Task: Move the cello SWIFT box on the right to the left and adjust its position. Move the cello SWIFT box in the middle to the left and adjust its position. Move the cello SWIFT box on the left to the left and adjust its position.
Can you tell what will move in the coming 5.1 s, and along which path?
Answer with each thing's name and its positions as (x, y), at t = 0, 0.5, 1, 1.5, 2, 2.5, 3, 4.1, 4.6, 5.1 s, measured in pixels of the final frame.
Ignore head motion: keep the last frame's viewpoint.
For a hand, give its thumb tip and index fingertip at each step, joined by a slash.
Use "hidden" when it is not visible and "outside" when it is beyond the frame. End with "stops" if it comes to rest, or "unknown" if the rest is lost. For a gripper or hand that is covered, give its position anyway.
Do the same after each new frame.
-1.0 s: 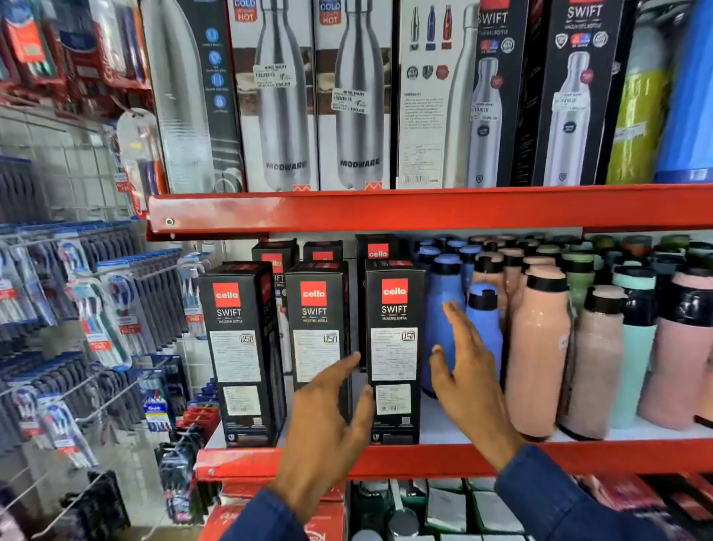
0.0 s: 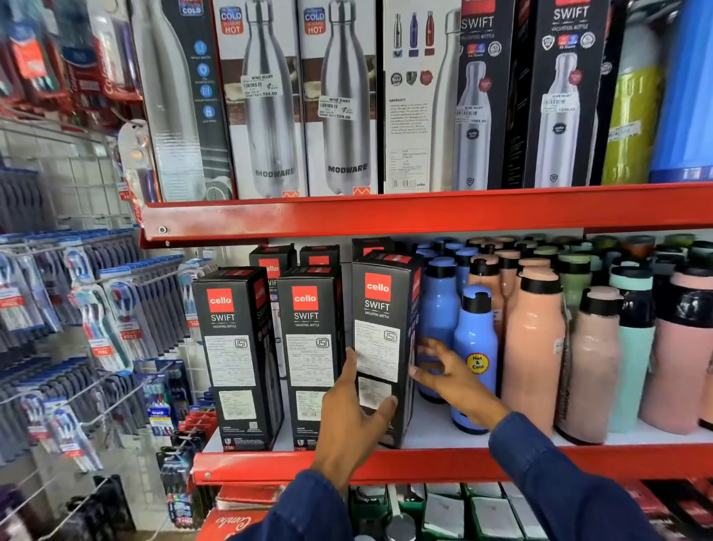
black cello SWIFT bottle box: (312, 355) (312, 355) (312, 355) (312, 355) (312, 355) (304, 340) (324, 345) (323, 354) stops
left hand: (396, 396)/(353, 341) (376, 373)/(362, 328) (371, 384)/(362, 347) (328, 396)/(336, 382) (316, 408)/(292, 360) (326, 392)/(284, 341) (303, 394)/(290, 335) (221, 379)/(204, 352) (246, 391)/(207, 358) (233, 396)/(232, 346)
right hand: (409, 371)/(413, 342) (410, 364)/(413, 344) (415, 386)/(420, 359) (418, 380)/(411, 360) (341, 378)/(340, 346) (341, 359)/(332, 340) (334, 375)/(348, 353) (278, 377)/(273, 348) (250, 361)/(243, 340) (259, 377)/(262, 361)

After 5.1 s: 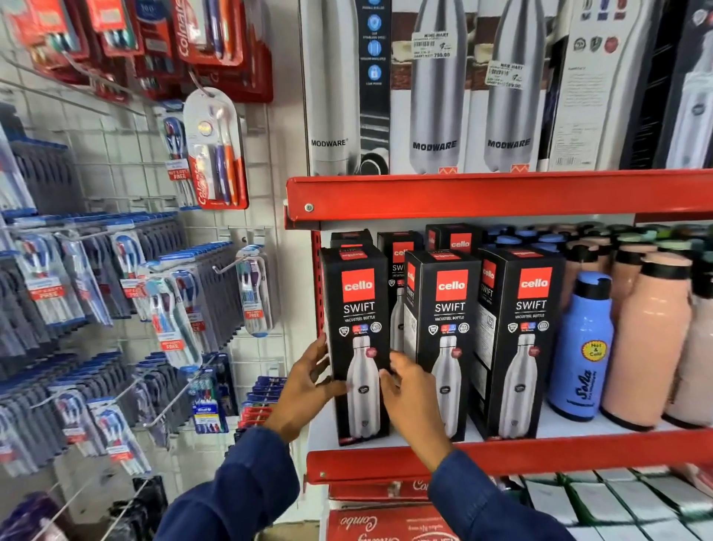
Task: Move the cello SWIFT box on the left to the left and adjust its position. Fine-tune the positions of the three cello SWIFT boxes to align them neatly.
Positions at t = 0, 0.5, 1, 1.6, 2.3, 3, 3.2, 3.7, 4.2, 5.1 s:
left hand: (350, 391)/(339, 337) (350, 410)/(332, 375) (346, 428)/(333, 397) (345, 431)/(330, 402) (438, 441)/(414, 404) (432, 433)/(406, 403) (433, 434)/(405, 404) (456, 431)/(454, 404) (514, 432)/(476, 396) (522, 430)/(488, 396)
right hand: (382, 369)/(379, 353) (387, 405)/(386, 386) (391, 430)/(386, 429) (393, 445)/(389, 435) (469, 448)/(475, 410) (480, 446)/(466, 410) (478, 445)/(466, 412) (537, 438)/(524, 432) (554, 438)/(541, 399) (557, 432)/(545, 401)

